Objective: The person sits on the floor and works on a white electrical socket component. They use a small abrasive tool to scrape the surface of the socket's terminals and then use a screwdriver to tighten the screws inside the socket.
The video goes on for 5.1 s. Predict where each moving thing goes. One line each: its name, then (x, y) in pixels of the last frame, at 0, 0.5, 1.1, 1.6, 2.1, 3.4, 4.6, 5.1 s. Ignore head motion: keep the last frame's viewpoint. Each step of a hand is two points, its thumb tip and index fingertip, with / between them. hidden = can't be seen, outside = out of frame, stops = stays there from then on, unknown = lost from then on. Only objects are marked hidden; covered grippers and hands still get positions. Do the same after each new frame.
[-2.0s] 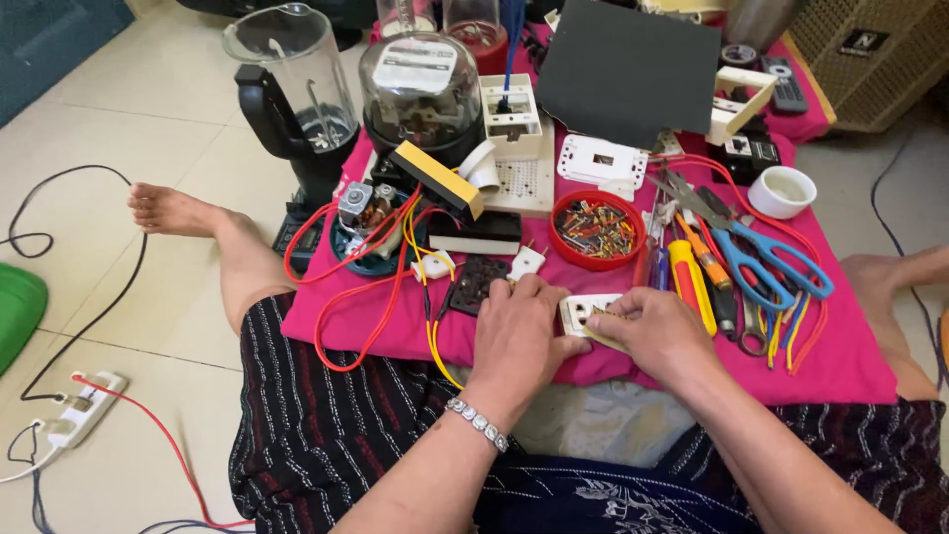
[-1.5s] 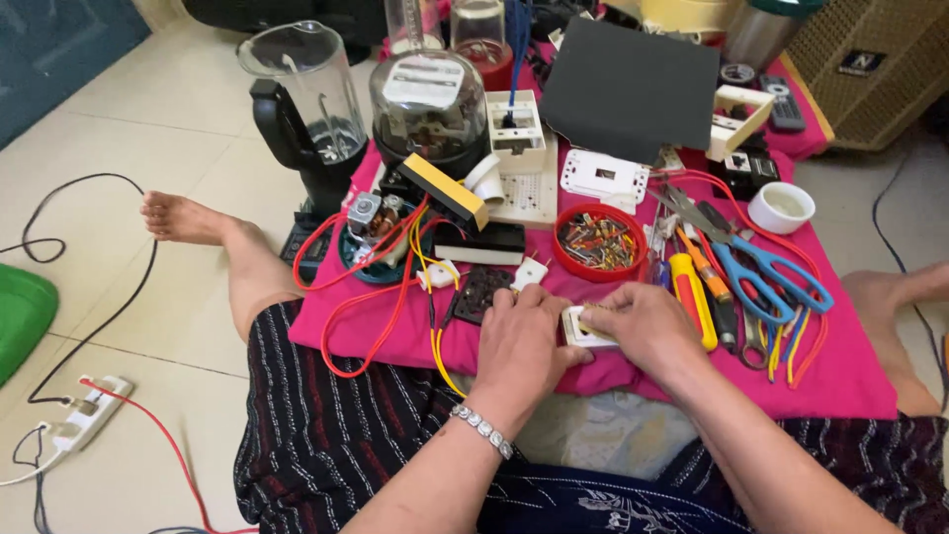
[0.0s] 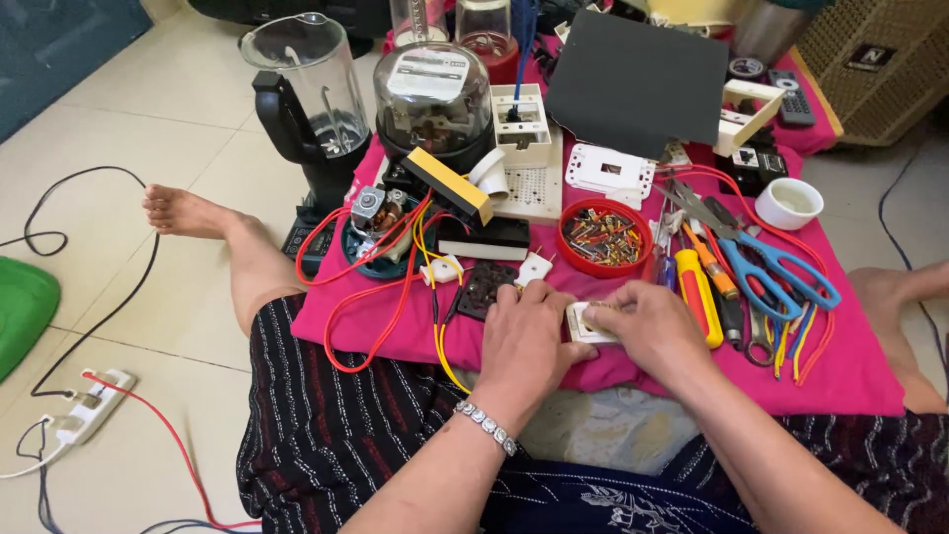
small piece of sandpaper: (596, 320) (591, 314) (596, 314) (596, 311) (591, 311) stops

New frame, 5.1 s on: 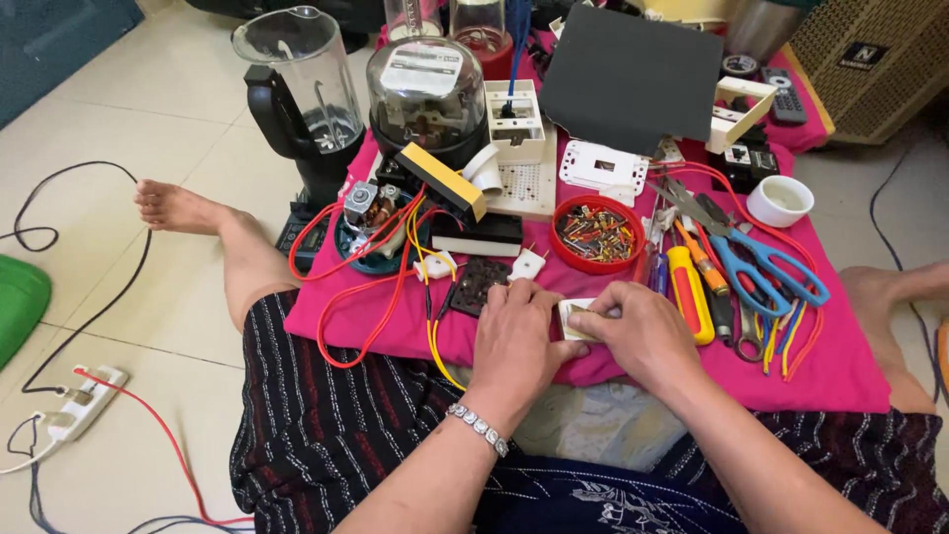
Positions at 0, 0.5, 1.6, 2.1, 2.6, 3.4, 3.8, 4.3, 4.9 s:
small piece of sandpaper: (581, 316) (582, 314) (597, 303) (613, 294) (626, 272) (599, 301) (586, 306) (580, 302) (582, 296)
right hand: (577, 329)/(594, 325) (574, 327)/(590, 324) (584, 297)/(601, 293) (620, 289)/(618, 271) (632, 302)/(636, 285) (589, 308)/(600, 305) (577, 310)/(591, 300) (572, 307)/(590, 309) (575, 304)/(591, 308)

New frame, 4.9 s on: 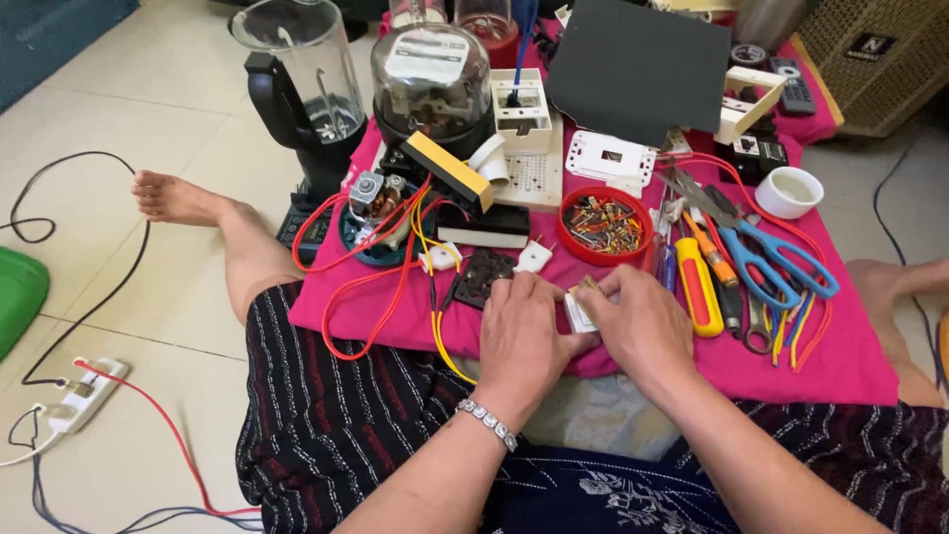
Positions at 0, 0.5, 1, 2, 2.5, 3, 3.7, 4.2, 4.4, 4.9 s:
small piece of sandpaper: (587, 289) (590, 296) (581, 289) (588, 299) (593, 301) (590, 309) (585, 297) (602, 286) (614, 290) (612, 301)
left hand: (592, 341)/(560, 302) (595, 340)/(561, 304) (592, 343)/(560, 303) (588, 340)/(556, 301) (593, 350)/(563, 308) (591, 343)/(557, 308) (591, 342)/(557, 304) (590, 346)/(556, 303) (589, 347)/(561, 297) (557, 321)/(559, 284)
right hand: (581, 297)/(596, 302) (586, 303)/(601, 310) (580, 295)/(598, 301) (585, 306)/(605, 315) (589, 309)/(607, 318) (585, 321)/(605, 329) (581, 307)/(597, 312) (600, 294)/(613, 301) (608, 292)/(626, 294) (608, 309)/(624, 310)

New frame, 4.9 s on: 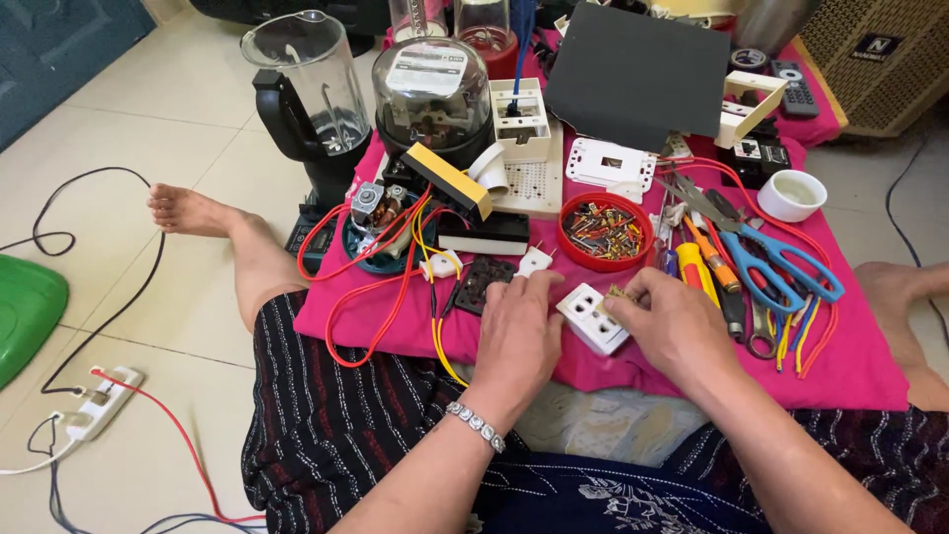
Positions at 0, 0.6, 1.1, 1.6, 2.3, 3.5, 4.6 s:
white double electrical socket: (593, 319) (596, 336) (591, 340) (592, 323) (594, 328) (586, 316) (593, 327)
small piece of sandpaper: (614, 300) (648, 270) (645, 275) (628, 285) (598, 311) (600, 317) (596, 306)
left hand: (558, 321)/(560, 283) (594, 293)/(591, 282) (594, 295)/(595, 278) (623, 368)/(561, 292) (598, 370)/(567, 297) (593, 360)/(558, 288) (599, 368)/(563, 297)
right hand: (609, 308)/(627, 309) (644, 280)/(630, 268) (632, 282)/(611, 262) (632, 276)/(620, 261) (585, 303)/(608, 309) (591, 310)/(610, 316) (585, 300)/(603, 309)

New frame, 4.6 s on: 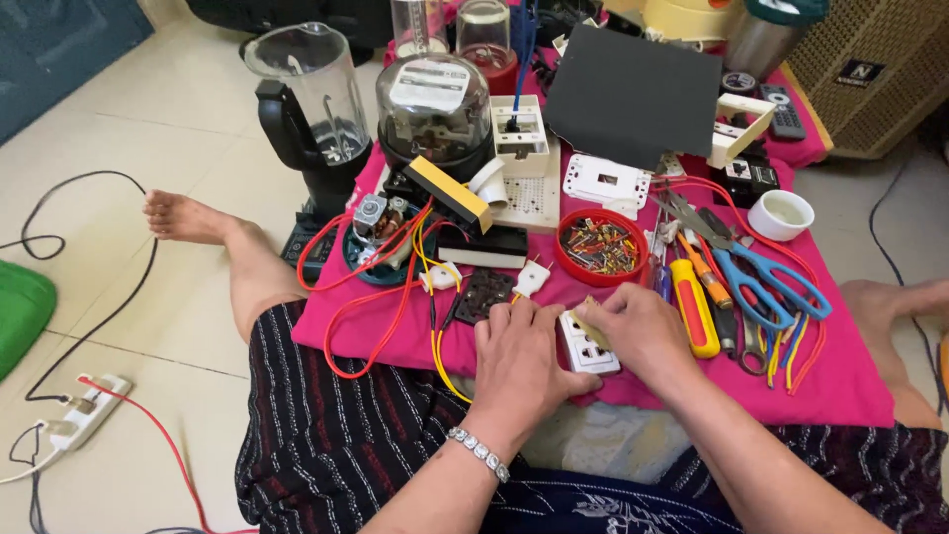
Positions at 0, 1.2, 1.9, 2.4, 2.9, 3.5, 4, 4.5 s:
small piece of sandpaper: (592, 322) (589, 328) (590, 323) (591, 331) (590, 322) (613, 320) (603, 322) (599, 338)
right hand: (581, 316)/(599, 325) (578, 321)/(596, 328) (579, 316)/(600, 322) (579, 317)/(599, 324) (580, 316)/(600, 324) (615, 319)/(626, 299) (606, 328)/(598, 302) (618, 340)/(601, 325)

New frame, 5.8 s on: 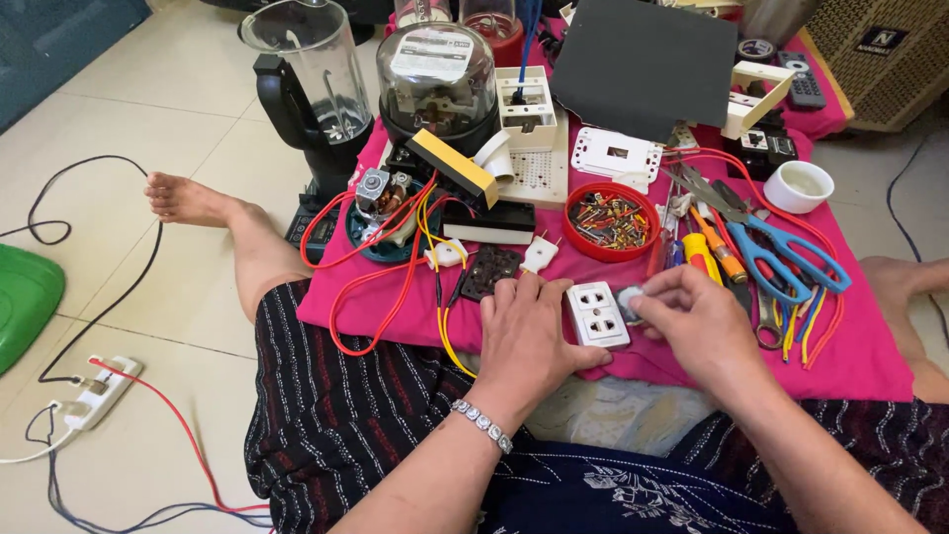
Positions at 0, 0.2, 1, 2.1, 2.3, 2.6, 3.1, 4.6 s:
small piece of sandpaper: (630, 304) (596, 299) (590, 295) (602, 294) (598, 300) (592, 299) (593, 301) hidden
right hand: (635, 309)/(640, 296) (607, 300)/(609, 286) (593, 297)/(596, 294) (602, 300)/(598, 286) (606, 317)/(599, 304) (600, 313)/(595, 304) (596, 317)/(592, 312) (586, 301)/(587, 298)

